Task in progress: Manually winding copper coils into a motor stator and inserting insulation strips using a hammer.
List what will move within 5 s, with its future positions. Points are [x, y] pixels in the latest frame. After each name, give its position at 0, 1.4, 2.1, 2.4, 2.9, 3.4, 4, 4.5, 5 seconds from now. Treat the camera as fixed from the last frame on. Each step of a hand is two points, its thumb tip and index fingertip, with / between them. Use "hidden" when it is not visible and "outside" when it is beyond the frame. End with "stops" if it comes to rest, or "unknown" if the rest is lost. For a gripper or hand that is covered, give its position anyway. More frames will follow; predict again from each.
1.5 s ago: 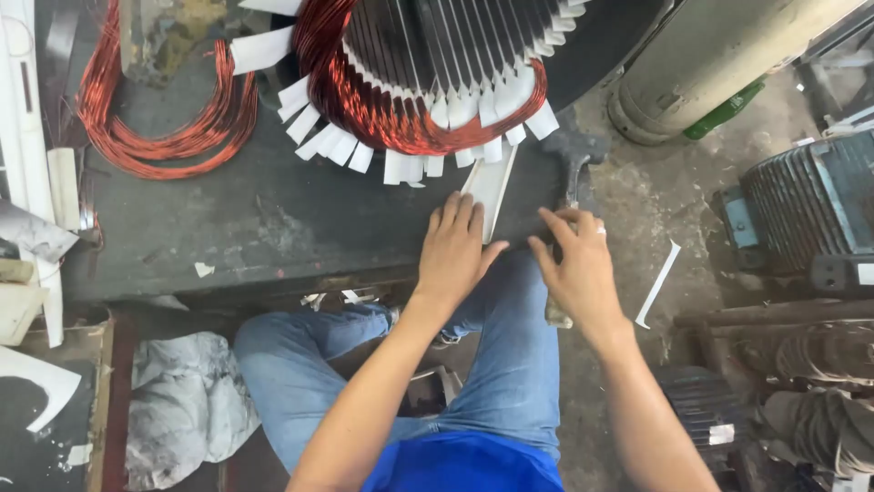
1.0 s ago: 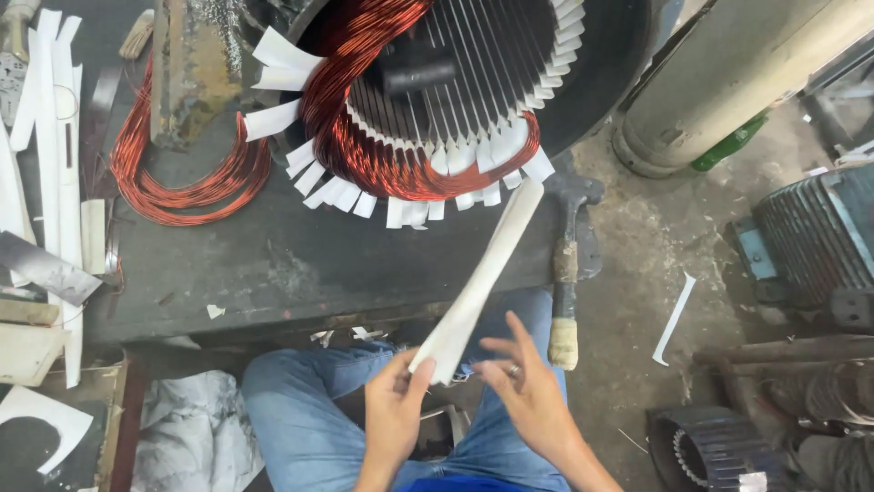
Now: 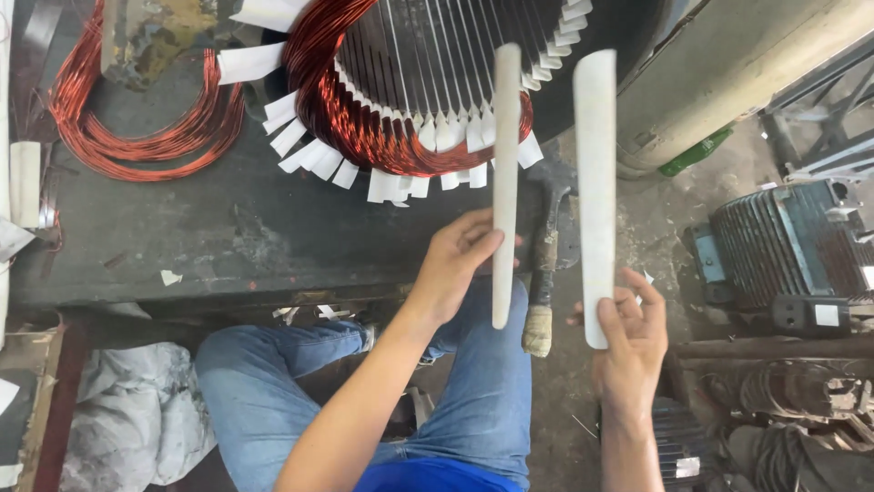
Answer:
white insulation guide strip: [505, 184] [518, 155] [534, 184] [541, 185] [525, 115] [519, 87] [514, 53] stops
white insulation guide strip: [597, 198] [666, 231] [598, 173] [589, 157] [545, 105] [546, 86] [535, 38] [535, 51] [535, 51]
left hand: [501, 235]/[510, 216] [521, 184]/[534, 192] [541, 205]/[541, 209] [545, 205]/[544, 208] [526, 74]/[517, 53] [516, 30]/[510, 57] [513, 7]/[517, 8] [550, 89]/[523, 29] [541, 85]/[521, 33]
right hand: [604, 303]/[624, 273] [642, 299]/[653, 288] [610, 217]/[617, 206] [600, 203]/[614, 189] [555, 128]/[553, 91] [566, 200]/[558, 162] [541, 99]/[542, 57] [533, 189]/[529, 180] [527, 185]/[524, 185]

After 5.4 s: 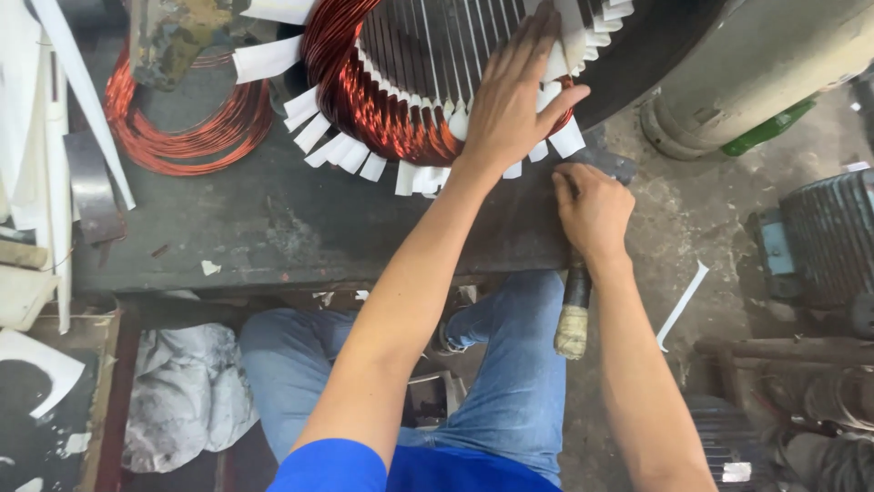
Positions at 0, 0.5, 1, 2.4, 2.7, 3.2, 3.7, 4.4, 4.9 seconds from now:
white insulation guide strip: [550, 38] [535, 21] stops
left hand: [588, 90]/[556, 19] [496, 177]/[470, 126] [494, 154]/[471, 122] [470, 169]/[470, 129] stops

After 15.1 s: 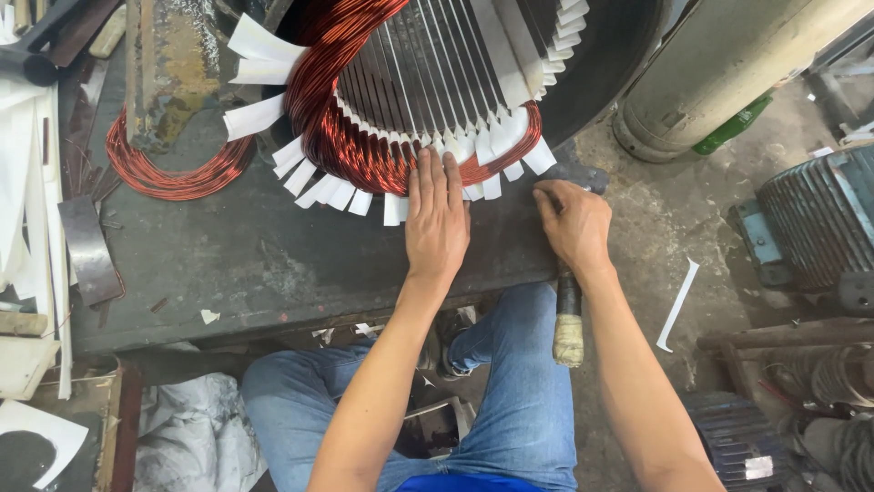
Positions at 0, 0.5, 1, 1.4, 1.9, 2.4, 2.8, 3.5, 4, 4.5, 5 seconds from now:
left hand: [463, 203]/[449, 156] [463, 202]/[449, 156] [463, 201]/[448, 156] [463, 202]/[449, 156] [524, 167]/[480, 105] [557, 98]/[518, 43] [546, 94]/[521, 45] [542, 95]/[520, 48] [530, 91]/[519, 50] [539, 93]/[520, 48] [540, 93]/[520, 48]

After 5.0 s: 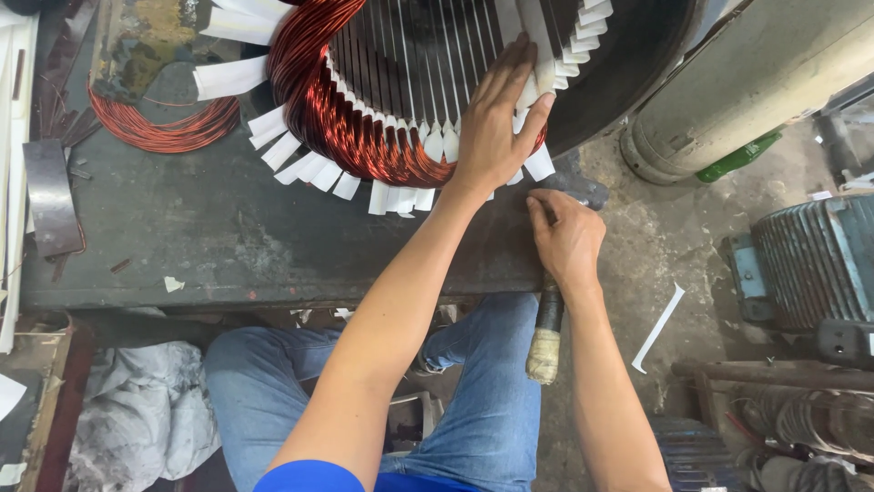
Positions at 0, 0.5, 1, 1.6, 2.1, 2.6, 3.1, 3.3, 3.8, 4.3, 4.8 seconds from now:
white insulation guide strip: [509, 30] [509, 30] [509, 30] [509, 30] [509, 30] [509, 30] [505, 18] [447, 41] [408, 61] [428, 78] [430, 96]
white insulation guide strip: [538, 42] [538, 42] [538, 42] [538, 42] [538, 42] [538, 42] [515, 21] [457, 40] [426, 63] [447, 81] [447, 96]
copper wire coil: hidden hidden [494, 54] [516, 145] [526, 82] [529, 75] [554, 67] [552, 77] [536, 93] [530, 103] [521, 110]
left hand: [549, 97]/[535, 47] [545, 96]/[532, 55] outside/[474, 5] [478, 92]/[437, 51] [545, 76]/[523, 76] [574, 93]/[544, 92] [513, 59]/[508, 46] [438, 79]/[433, 66] [415, 125]/[412, 104] [398, 125]/[418, 111] [415, 130]/[435, 126]
right hand: [536, 202]/[531, 198] [537, 200]/[531, 197] [541, 198]/[536, 196] [535, 172]/[537, 131] [566, 140]/[556, 128] [563, 137]/[561, 124] [564, 134]/[565, 129] [564, 138]/[565, 131] [563, 145]/[563, 133] [565, 146]/[561, 137] [558, 147]/[556, 143]

